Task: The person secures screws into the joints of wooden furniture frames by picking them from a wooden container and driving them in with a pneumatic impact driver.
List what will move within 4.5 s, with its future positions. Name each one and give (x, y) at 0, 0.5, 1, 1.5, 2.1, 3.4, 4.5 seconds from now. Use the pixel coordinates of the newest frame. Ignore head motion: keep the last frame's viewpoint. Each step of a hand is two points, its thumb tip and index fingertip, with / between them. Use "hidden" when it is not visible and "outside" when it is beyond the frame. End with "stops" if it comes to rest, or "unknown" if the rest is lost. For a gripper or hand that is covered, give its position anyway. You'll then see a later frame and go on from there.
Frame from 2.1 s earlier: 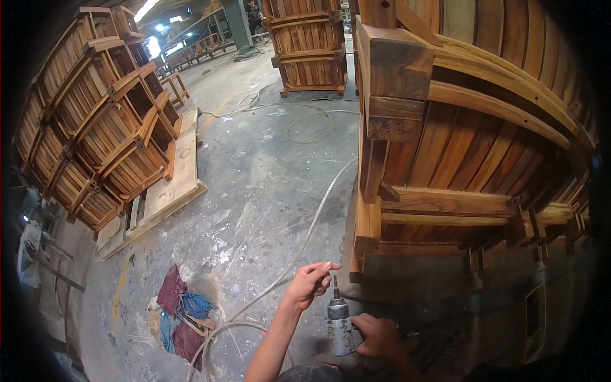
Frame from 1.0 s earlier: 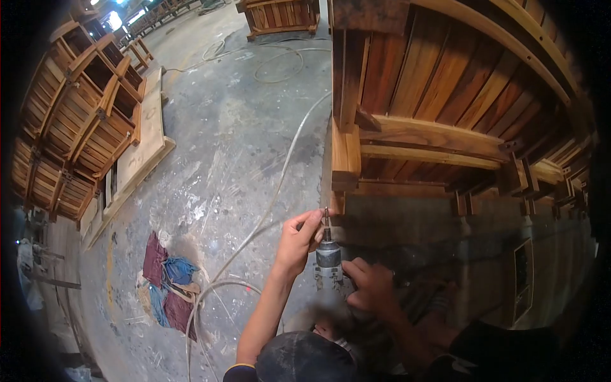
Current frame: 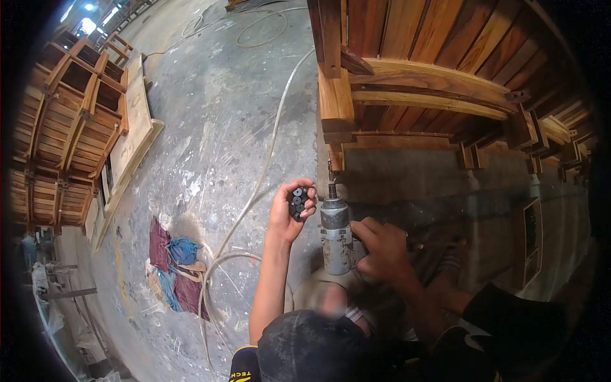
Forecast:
silver pneumatic impact driver: (336, 237) (335, 239) (335, 240) (332, 242) (329, 244) (330, 248) (349, 246)
handful of black plastic foot caps: (298, 202) (301, 199) (299, 186) (299, 178) (297, 178) (309, 185) (309, 182)
small silver screw: (329, 162) (326, 162) (325, 161) (320, 161) (315, 169) hidden hidden
left hand: (295, 182)/(309, 183) (301, 175)/(313, 177) (297, 159)/(313, 159) (301, 148)/(315, 155) (298, 151)/(311, 157) (310, 160)/(322, 169) (312, 153)/(322, 164)
right hand: (362, 255)/(354, 226) (363, 256)/(353, 228) (362, 259)/(352, 230) (362, 261)/(349, 232) (359, 263)/(347, 233) (358, 268)/(347, 235) (370, 269)/(369, 235)

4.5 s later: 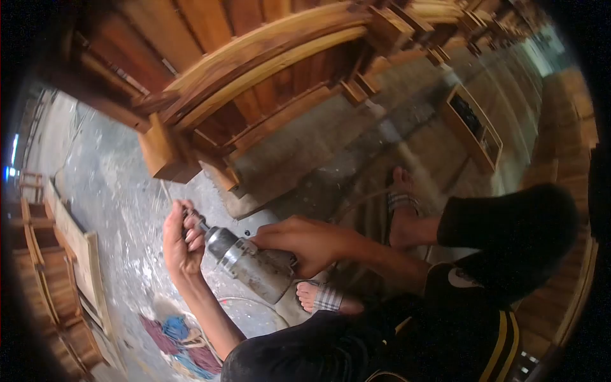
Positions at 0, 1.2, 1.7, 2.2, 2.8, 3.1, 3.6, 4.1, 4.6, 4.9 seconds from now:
silver pneumatic impact driver: (246, 264) (421, 77) (388, 108) (383, 131) (385, 143) (387, 139) (385, 141) (390, 140) (388, 140) (391, 144)
handful of black plastic foot caps: (186, 227) (359, 32) hidden hidden hidden hidden hidden hidden hidden hidden
left hand: (172, 202)/(187, 204) outside/(358, 18) (349, 62)/(348, 70) (355, 92)/(353, 99) (365, 98)/(366, 107) (362, 94)/(359, 103) (359, 98)/(356, 107) (370, 92)/(367, 102) (369, 96)/(363, 106) (366, 103)/(361, 111)
right hand: (286, 270)/(256, 245) (436, 110)/(422, 94) (391, 129)/(384, 122) (374, 140)/(370, 134) (375, 153)/(373, 146) (378, 150)/(375, 142) (375, 154)/(371, 145) (380, 149)/(376, 141) (378, 151)/(375, 143) (380, 152)/(377, 146)

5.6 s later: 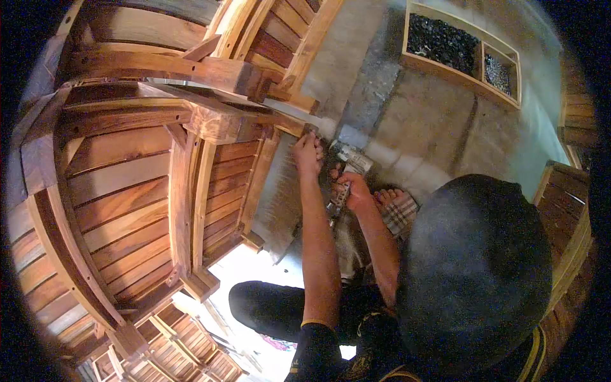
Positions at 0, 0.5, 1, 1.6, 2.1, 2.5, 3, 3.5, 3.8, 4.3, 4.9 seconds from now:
handful of black plastic foot caps: hidden hidden hidden (301, 166) (311, 172) stops
left hand: (313, 131)/(315, 135) (311, 131)/(314, 133) (312, 132)/(315, 132) (292, 150)/(297, 146) (304, 156)/(310, 156) stops

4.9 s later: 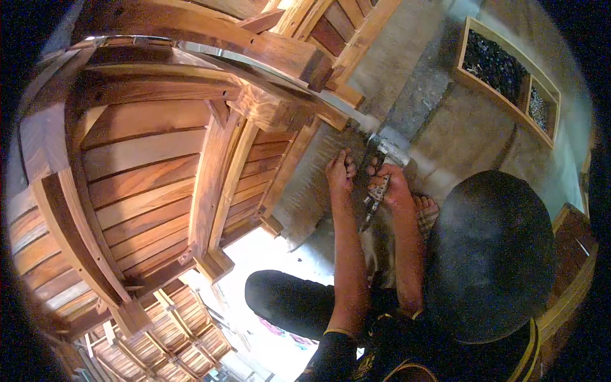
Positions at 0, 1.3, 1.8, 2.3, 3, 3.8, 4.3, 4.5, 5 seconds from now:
silver pneumatic impact driver: (390, 150) (390, 150) (389, 150) (389, 150) (381, 155) (288, 224) (276, 258) (283, 259) (283, 277)
handful of black plastic foot caps: (347, 165) (346, 165) (346, 166) (347, 167) hidden hidden hidden hidden (291, 286)
left hand: (343, 151)/(349, 151) (343, 151)/(348, 150) (343, 151)/(348, 150) (343, 152)/(349, 152) (335, 160)/(341, 160) (291, 265)/(297, 271) (295, 259)/(297, 265) (294, 261)/(298, 265) (284, 279)/(292, 282)
right hand: (380, 170)/(375, 162) (381, 173)/(378, 161) (381, 172)/(379, 161) (381, 173)/(379, 162) (370, 176)/(370, 166) (293, 242)/(294, 239) (291, 276)/(285, 267) (299, 279)/(289, 267) (298, 293)/(291, 285)

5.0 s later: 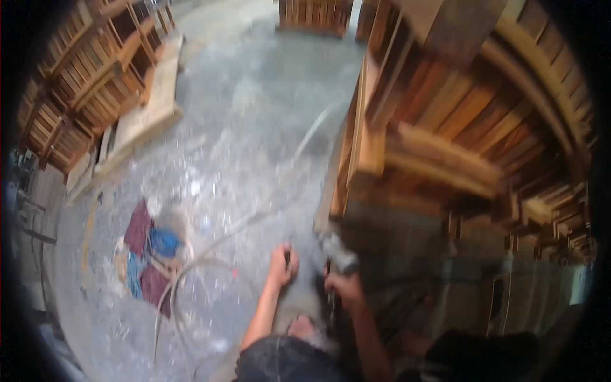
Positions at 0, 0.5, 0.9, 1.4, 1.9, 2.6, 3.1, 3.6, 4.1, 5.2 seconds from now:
silver pneumatic impact driver: (338, 253) (330, 258) (347, 253) (343, 253) (328, 240) (319, 280) (331, 277) (338, 276) (329, 273) (331, 272)
handful of black plastic foot caps: (287, 260) (277, 264) (287, 263) (301, 261) (297, 252) (272, 238) (283, 236) (292, 233) (321, 229) (305, 221)
small silver screw: hidden hidden hidden hidden hidden hidden hidden hidden (341, 198) (328, 199)
left hand: (294, 247)/(295, 259) (276, 247)/(282, 259) (321, 242)/(307, 247) (306, 246)/(305, 258) (299, 236)/(306, 235) (278, 211)/(296, 215) (294, 211)/(307, 215) (310, 203)/(318, 214) (346, 203)/(352, 213) (313, 195)/(323, 197)
right hand: (328, 282)/(329, 267) (323, 284)/(322, 270) (337, 276)/(337, 264) (335, 275)/(335, 265) (322, 264)/(320, 252) (322, 298)/(330, 283) (338, 293)/(345, 276) (346, 292)/(347, 268) (343, 285)/(345, 264) (347, 284)/(345, 262)

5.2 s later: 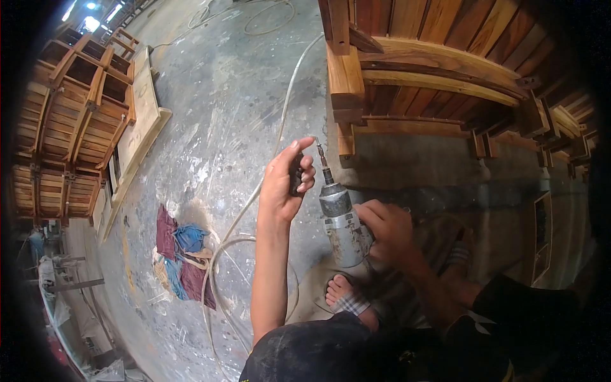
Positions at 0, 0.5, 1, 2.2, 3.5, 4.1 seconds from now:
silver pneumatic impact driver: (343, 225) (343, 226) (342, 232) (347, 226) (354, 205) (353, 205)
handful of black plastic foot caps: (296, 175) (298, 174) (291, 172) (305, 162) hidden hidden
small silver screw: (317, 142) (318, 144) (313, 157) (329, 145) (349, 122) (350, 122)
left hand: (295, 144)/(310, 142) (297, 150)/(309, 144) (293, 140)/(306, 148) (330, 135)/(332, 144) (347, 125)/(355, 129) (347, 125)/(354, 130)
right hand: (365, 236)/(355, 211) (369, 237)/(356, 212) (368, 240)/(353, 216) (371, 237)/(364, 213) (378, 221)/(372, 194) (377, 223)/(370, 194)

